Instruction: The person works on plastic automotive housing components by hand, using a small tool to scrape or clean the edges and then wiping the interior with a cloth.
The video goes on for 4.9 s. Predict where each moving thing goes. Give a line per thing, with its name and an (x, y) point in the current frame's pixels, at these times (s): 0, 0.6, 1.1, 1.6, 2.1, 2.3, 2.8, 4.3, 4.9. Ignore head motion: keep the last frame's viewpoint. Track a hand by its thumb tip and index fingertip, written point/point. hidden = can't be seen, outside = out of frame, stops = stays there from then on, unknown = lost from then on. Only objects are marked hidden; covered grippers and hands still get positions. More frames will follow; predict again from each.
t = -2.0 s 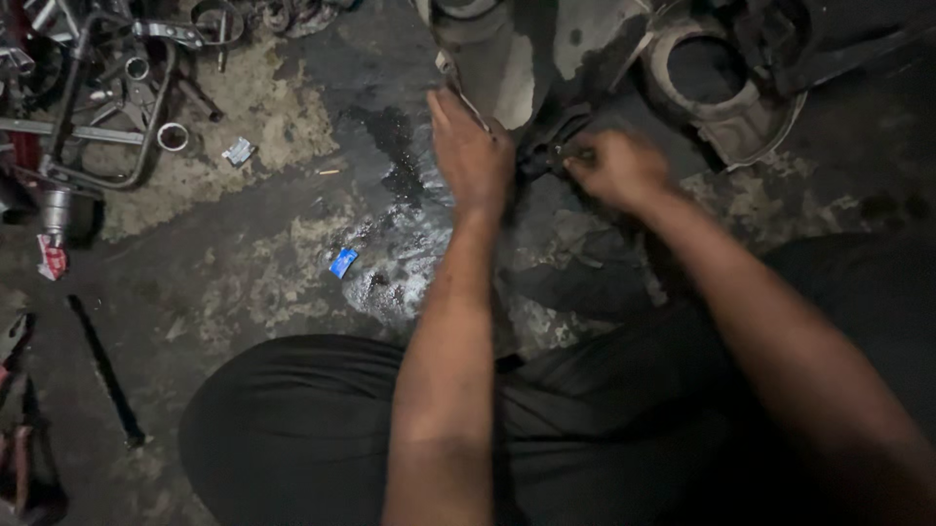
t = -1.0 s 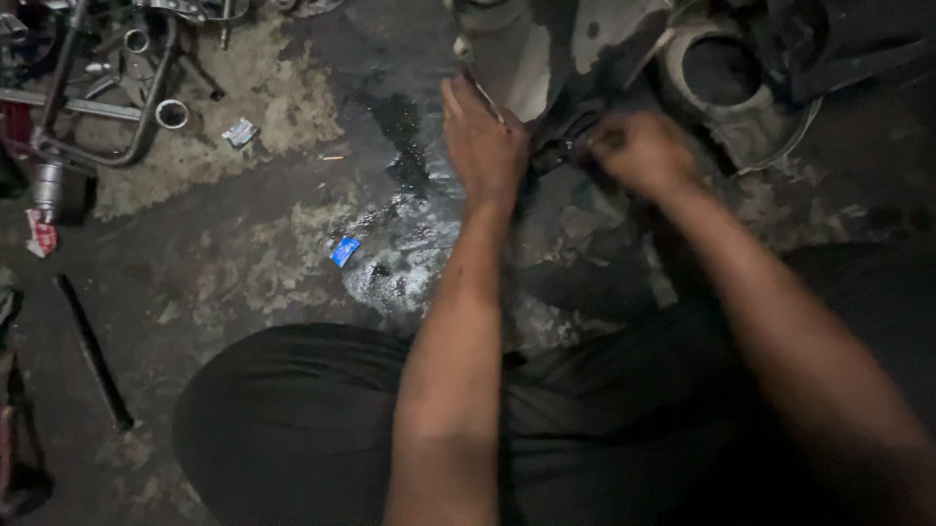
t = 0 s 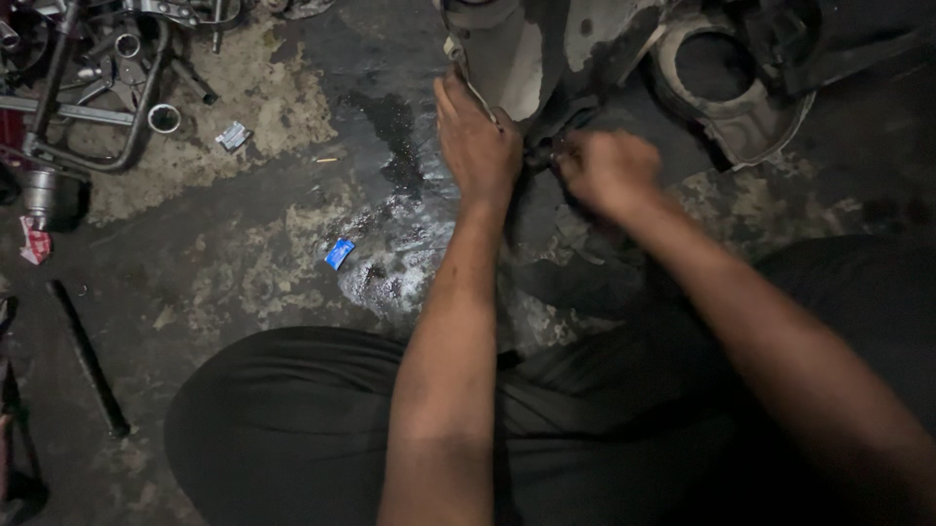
large beige plastic housing with round opening: (532, 35) (533, 41) (536, 34) (534, 33) (529, 30) (528, 12) (520, 12) (521, 9) (529, 5)
small dark-handled scraping tool: (562, 150) (586, 147) (580, 168) (543, 166) (540, 167) (536, 173) (518, 191) (552, 193) (557, 179)
right hand: (566, 163)/(568, 144) (583, 154)/(593, 140) (584, 158)/(589, 164) (540, 176)/(546, 159) (540, 188)/(555, 142) (536, 193)/(551, 143) (513, 191)/(520, 184) (547, 178)/(547, 200) (548, 178)/(568, 155)

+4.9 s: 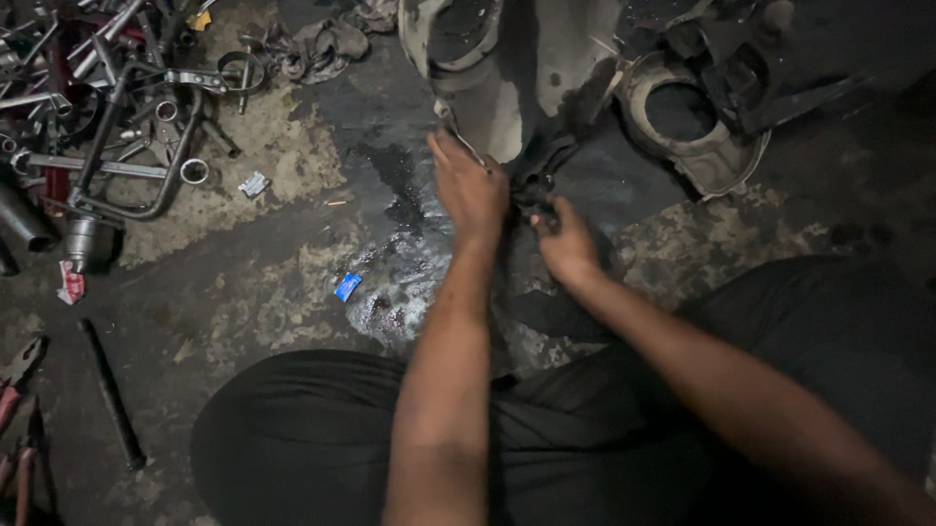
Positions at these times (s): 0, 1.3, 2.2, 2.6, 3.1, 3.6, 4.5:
large beige plastic housing with round opening: (507, 67) (485, 69) (469, 99) stops
small dark-handled scraping tool: (543, 216) (611, 167) (593, 185) (626, 110) (617, 134) (605, 199) (581, 216)
dirty dark teal cloth: (563, 297) (563, 297) (563, 297) (563, 297) (582, 322) (553, 328) (554, 289)
left hand: (479, 156)/(441, 127) (471, 166)/(429, 140) (463, 177)/(423, 158) (533, 214)/(541, 181) (562, 250)/(555, 232) (519, 205)/(512, 205) (534, 200)/(515, 185)
right hand: (534, 215)/(552, 194) (601, 172)/(616, 161) (600, 193)/(603, 162) (628, 123)/(638, 102) (622, 149)/(632, 121) (611, 211)/(615, 187) (587, 224)/(584, 202)

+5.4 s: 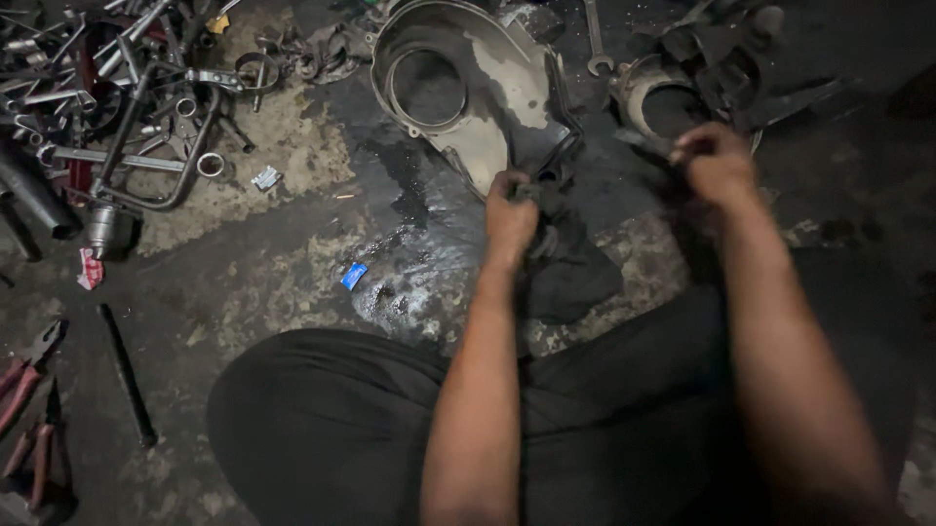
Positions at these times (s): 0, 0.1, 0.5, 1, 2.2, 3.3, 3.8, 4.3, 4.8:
large beige plastic housing with round opening: (477, 94) (477, 94) (477, 94) (477, 94) (451, 93) (466, 147) (475, 141) (470, 132) (454, 117)
small dark-handled scraping tool: (658, 148) (680, 146) (628, 168) (641, 165) (671, 160) (658, 161) (626, 159) (577, 226) (618, 189)
dirty dark teal cloth: (559, 254) (557, 261) (560, 259) (571, 292) stops
left hand: (532, 194)/(530, 182) (554, 214)/(554, 197) (520, 219)/(508, 213) (555, 216)/(549, 197) (458, 161)/(485, 170) (559, 173)/(538, 163) (494, 229)/(411, 169) (495, 222)/(414, 159) (505, 205)/(432, 165)
right hand: (679, 160)/(674, 146) (682, 150)/(692, 143) (641, 154)/(643, 159) (641, 154)/(648, 155) (687, 140)/(684, 143) (670, 145)/(667, 149) (635, 157)/(639, 158) (581, 229)/(592, 204) (615, 193)/(617, 182)

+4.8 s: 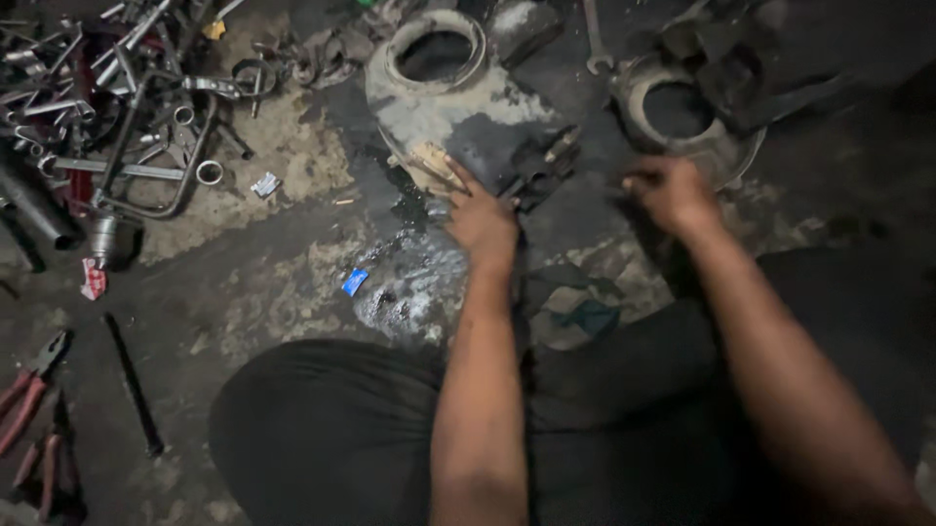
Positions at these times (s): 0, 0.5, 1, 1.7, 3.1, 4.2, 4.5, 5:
small dark-handled scraping tool: (632, 181) (577, 187) (588, 188) (569, 193) (580, 196) (572, 199) (569, 198) (589, 183)
right hand: (628, 186)/(631, 175) (579, 192)/(588, 189) (587, 188)/(594, 181) (570, 204)/(571, 191) (580, 195)/(585, 190) (575, 210)/(587, 207) (568, 202)/(580, 213) (595, 169)/(596, 183)

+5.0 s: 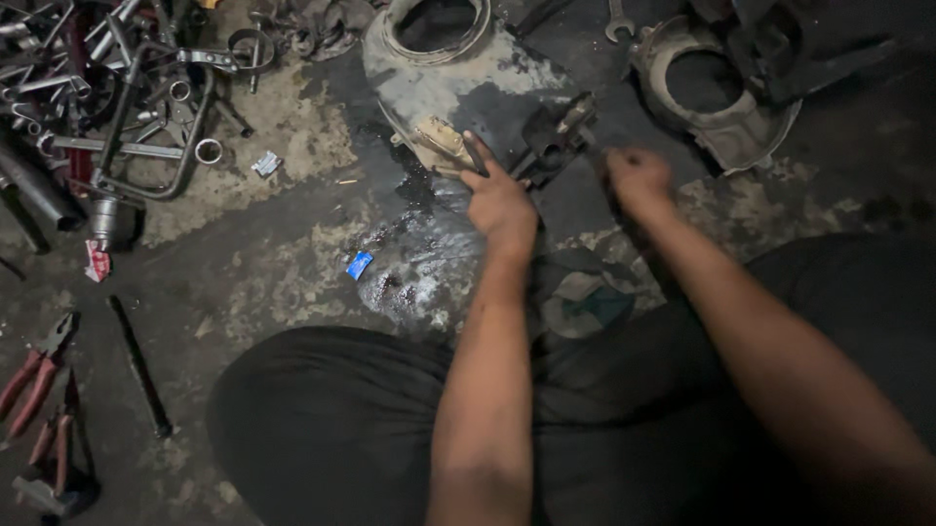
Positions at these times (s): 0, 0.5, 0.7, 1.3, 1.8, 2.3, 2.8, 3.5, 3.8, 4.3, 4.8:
small dark-handled scraping tool: (603, 159) (617, 108) (638, 117) (587, 155) (641, 90) (599, 123) (600, 110) (603, 113) (604, 113) (648, 123) (655, 114)
left hand: (524, 180)/(461, 133) (518, 189)/(463, 138) (507, 190)/(463, 136) (506, 193)/(461, 134) (529, 174)/(521, 168) (582, 125)/(569, 114) (579, 127)/(573, 112) (584, 132)/(582, 120) (584, 133)/(582, 124) (568, 132)/(569, 127) (582, 138)/(574, 131)
right hand: (610, 144)/(610, 159) (629, 113)/(621, 139) (633, 118)/(634, 129) (585, 148)/(588, 174) (650, 92)/(647, 119) (596, 128)/(591, 117) (604, 115)/(596, 110) (609, 115)/(608, 106) (612, 111)/(610, 103) (659, 133)/(645, 109) (640, 119)/(654, 116)

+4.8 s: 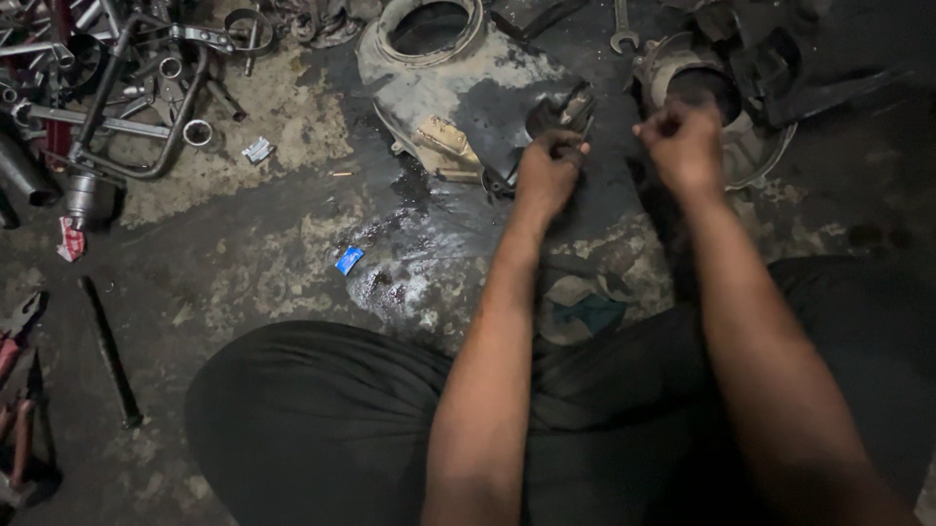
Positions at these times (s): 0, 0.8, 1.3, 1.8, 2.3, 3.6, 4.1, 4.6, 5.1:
large beige plastic housing with round opening: (464, 89) (458, 93) (462, 87) (461, 90) (458, 89) (460, 87) (470, 79) (462, 92) (484, 104)
small dark-handled scraping tool: (655, 129) (611, 138) (582, 152) (572, 160) (580, 147) (572, 145) (579, 141) (590, 126) (588, 139)
left hand: (584, 146)/(576, 139) (487, 165)/(450, 163) (502, 165)/(446, 171) (544, 191)/(511, 139) (542, 191)/(497, 144) (541, 193)/(499, 144) (541, 186)/(508, 140) (515, 191)/(490, 174) (497, 181)/(454, 190)
right hand: (640, 133)/(654, 131) (607, 146)/(625, 141) (580, 161)/(585, 141) (570, 164)/(571, 149) (578, 151)/(577, 138) (571, 155)/(565, 135) (574, 150)/(571, 128) (591, 134)/(590, 114) (587, 145)/(588, 130)

